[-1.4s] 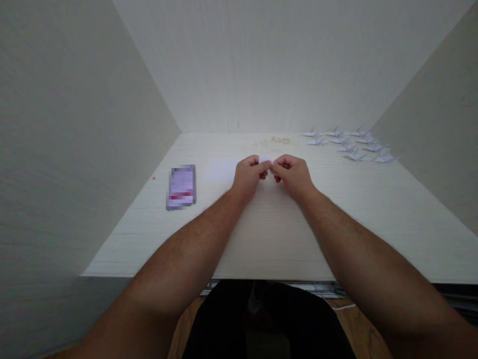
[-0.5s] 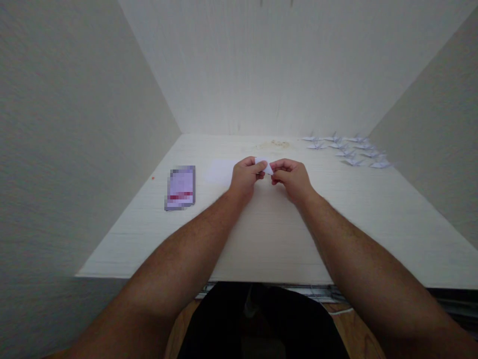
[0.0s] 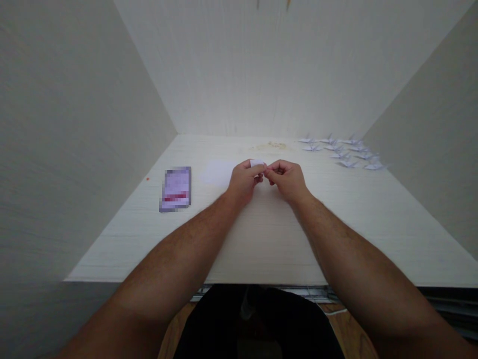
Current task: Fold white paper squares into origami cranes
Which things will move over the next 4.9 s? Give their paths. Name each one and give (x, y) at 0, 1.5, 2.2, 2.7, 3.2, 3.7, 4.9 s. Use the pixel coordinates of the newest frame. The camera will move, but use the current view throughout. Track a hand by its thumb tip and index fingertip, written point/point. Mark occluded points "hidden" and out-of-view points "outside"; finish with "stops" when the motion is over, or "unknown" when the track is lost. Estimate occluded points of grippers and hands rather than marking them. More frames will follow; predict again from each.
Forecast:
left hand: (268, 168)/(263, 169) (268, 169)/(262, 169) (264, 160)/(262, 169) (269, 161)/(262, 165) (267, 161)/(259, 156) (264, 170)/(257, 157) (268, 162)/(262, 166)
right hand: (263, 171)/(267, 174) (266, 171)/(268, 174) (264, 173)/(266, 178) (265, 172)/(266, 174) (271, 167)/(268, 171) stops

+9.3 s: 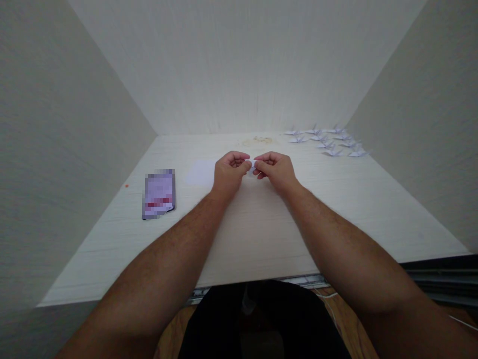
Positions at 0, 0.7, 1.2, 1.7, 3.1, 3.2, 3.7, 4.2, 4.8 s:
left hand: (252, 163)/(248, 159) (256, 166)/(249, 164) (255, 164)/(250, 162) (252, 162)/(248, 163) (250, 165)/(250, 167) (252, 166)/(252, 168) (253, 166)/(251, 167) (251, 165)/(253, 166) (251, 167)/(250, 170)

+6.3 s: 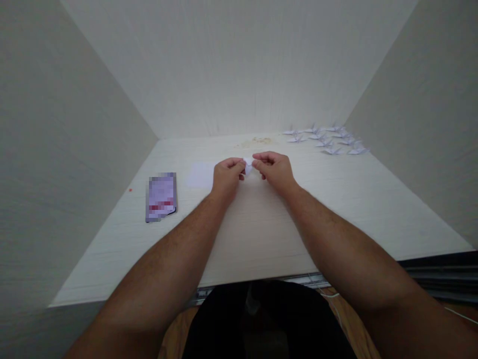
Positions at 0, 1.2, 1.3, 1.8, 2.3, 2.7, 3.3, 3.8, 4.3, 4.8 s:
right hand: (252, 162)/(253, 160) (256, 165)/(254, 160) (254, 166)/(254, 161) (260, 167)/(255, 161) (255, 166)/(255, 164) (254, 166)/(256, 170) stops

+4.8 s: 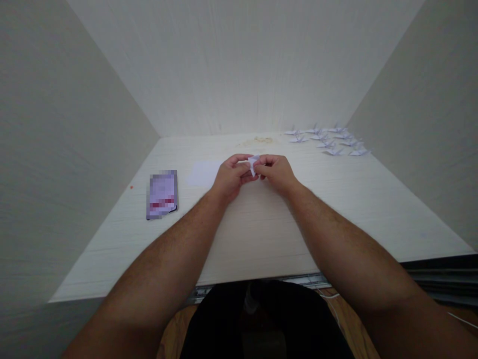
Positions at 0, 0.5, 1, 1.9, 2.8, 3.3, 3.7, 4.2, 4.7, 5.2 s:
right hand: (254, 168)/(255, 169) (253, 165)/(255, 170) (255, 165)/(253, 168) (255, 164)/(254, 169) (254, 169)/(255, 170) (257, 168)/(257, 170) (260, 166)/(262, 168) (255, 163)/(259, 165) (261, 163)/(262, 165) (260, 162)/(264, 166)

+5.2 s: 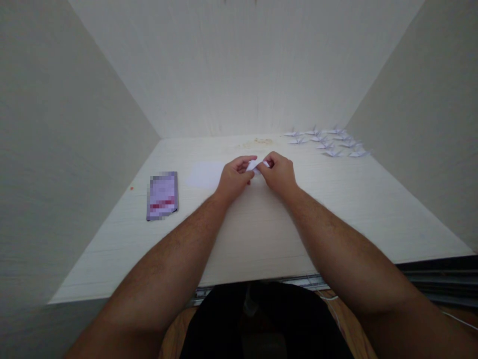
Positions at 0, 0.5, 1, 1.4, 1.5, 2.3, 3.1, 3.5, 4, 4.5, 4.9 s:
left hand: (254, 175)/(258, 159) (248, 177)/(256, 159) (257, 174)/(259, 160) (256, 176)/(262, 160) (256, 176)/(262, 160) (249, 169)/(250, 166) (248, 171)/(252, 164) (246, 169)/(250, 160) (248, 166)/(248, 158) (252, 163)/(250, 158) (255, 167)/(250, 161)
right hand: (261, 164)/(264, 167) (260, 167)/(261, 166) (259, 170)/(261, 170) (261, 170)/(261, 168) (261, 170)/(261, 168) (257, 180)/(249, 175) (256, 176)/(252, 177) (255, 173)/(253, 175) (258, 167)/(258, 170) (259, 164)/(264, 159) (256, 163)/(262, 160)

